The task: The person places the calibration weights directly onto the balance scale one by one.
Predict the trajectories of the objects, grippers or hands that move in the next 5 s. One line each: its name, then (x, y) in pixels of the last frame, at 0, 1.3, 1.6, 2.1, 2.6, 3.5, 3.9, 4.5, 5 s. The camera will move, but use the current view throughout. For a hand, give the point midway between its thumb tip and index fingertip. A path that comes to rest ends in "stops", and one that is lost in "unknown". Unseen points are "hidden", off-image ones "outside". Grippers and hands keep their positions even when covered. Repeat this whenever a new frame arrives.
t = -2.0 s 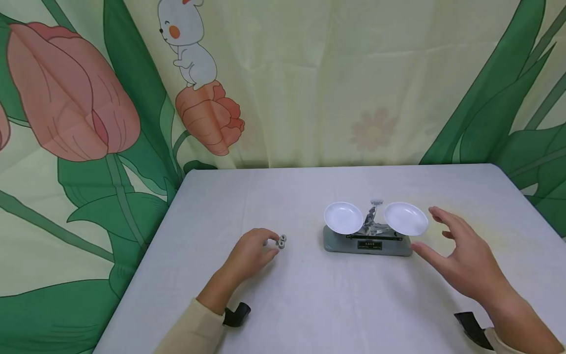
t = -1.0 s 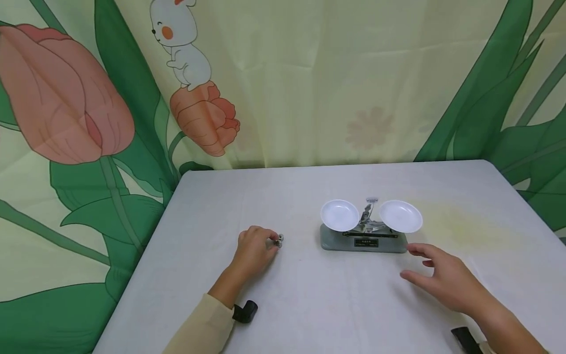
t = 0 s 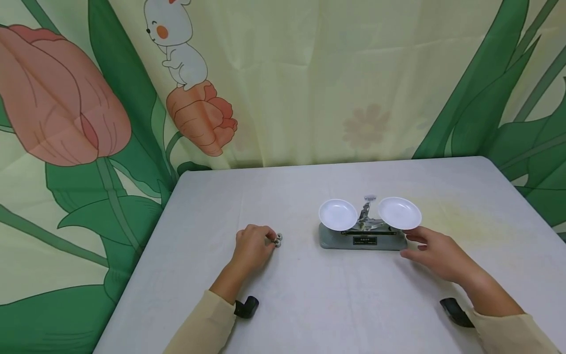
small metal calibration weight: hidden hidden hidden hidden (278, 234) (305, 213) (314, 207) (324, 205) (328, 205)
left hand: (278, 245) (277, 247) (276, 247) (277, 246) (280, 236) (307, 213) (316, 207) (328, 206) (331, 203)

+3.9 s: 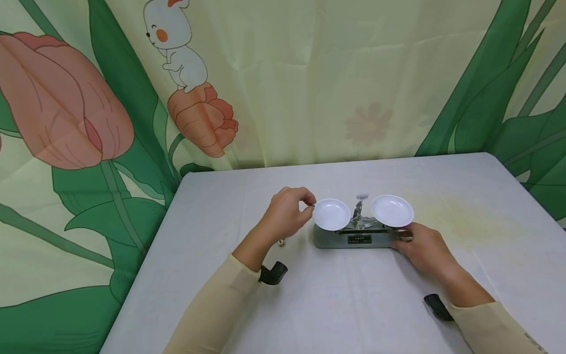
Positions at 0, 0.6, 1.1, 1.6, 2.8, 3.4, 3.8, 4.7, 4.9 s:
small metal calibration weight: (314, 206) (325, 204) stops
left hand: (316, 207) (329, 205) (332, 202) (332, 205) (333, 206) (327, 201) (308, 209) (285, 244) (285, 246)

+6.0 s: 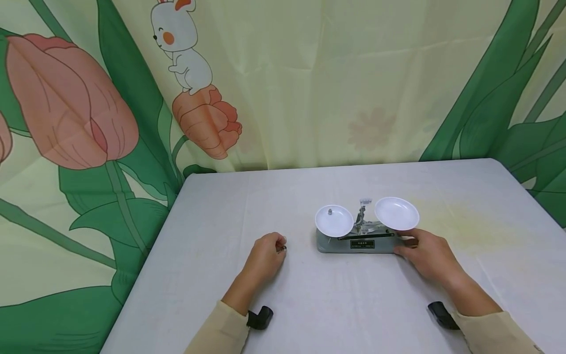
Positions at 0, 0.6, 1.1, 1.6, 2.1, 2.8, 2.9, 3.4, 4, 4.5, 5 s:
metal calibration weight: (283, 247) (283, 247) (284, 246) (288, 240) (290, 234) (309, 215) (312, 214) (324, 213) stops
left hand: (288, 250) (288, 251) (288, 249) (293, 243) (299, 236) (318, 219) (322, 217) (330, 215) stops

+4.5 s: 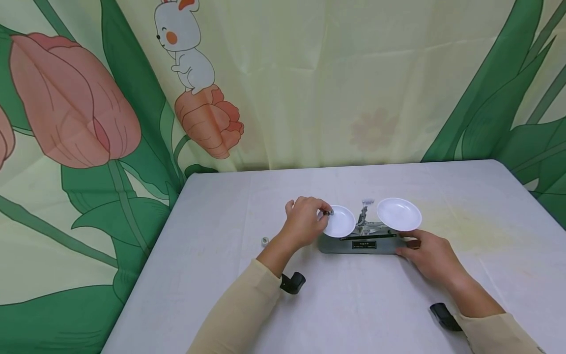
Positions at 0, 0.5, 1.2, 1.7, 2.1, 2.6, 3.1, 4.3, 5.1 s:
left hand: (332, 215) (332, 216) (333, 215) (331, 214) (317, 214) (302, 229) (291, 240) (292, 243) (296, 245)

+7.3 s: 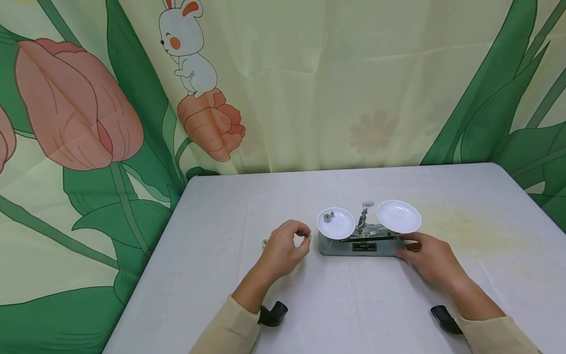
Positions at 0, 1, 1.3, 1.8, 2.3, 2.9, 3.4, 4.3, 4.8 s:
metal calibration weight: (306, 235) (328, 217) (330, 215) (335, 215) stops
left hand: (312, 239) (334, 220) (339, 218) (343, 217) (343, 218) (344, 217) (345, 217) (346, 216) (342, 212)

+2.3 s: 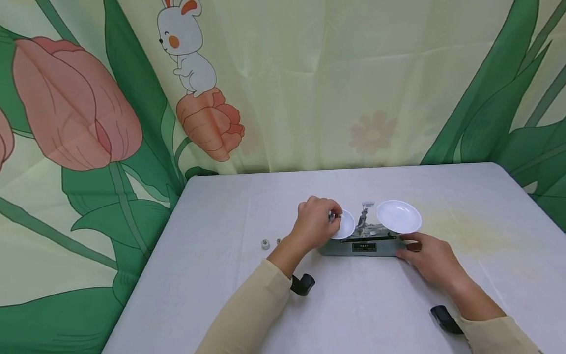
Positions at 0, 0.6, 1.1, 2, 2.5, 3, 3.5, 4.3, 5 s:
left hand: (343, 218) (343, 217) (345, 217) (346, 216) (342, 212) (314, 208) (288, 218) (282, 240) (283, 243)

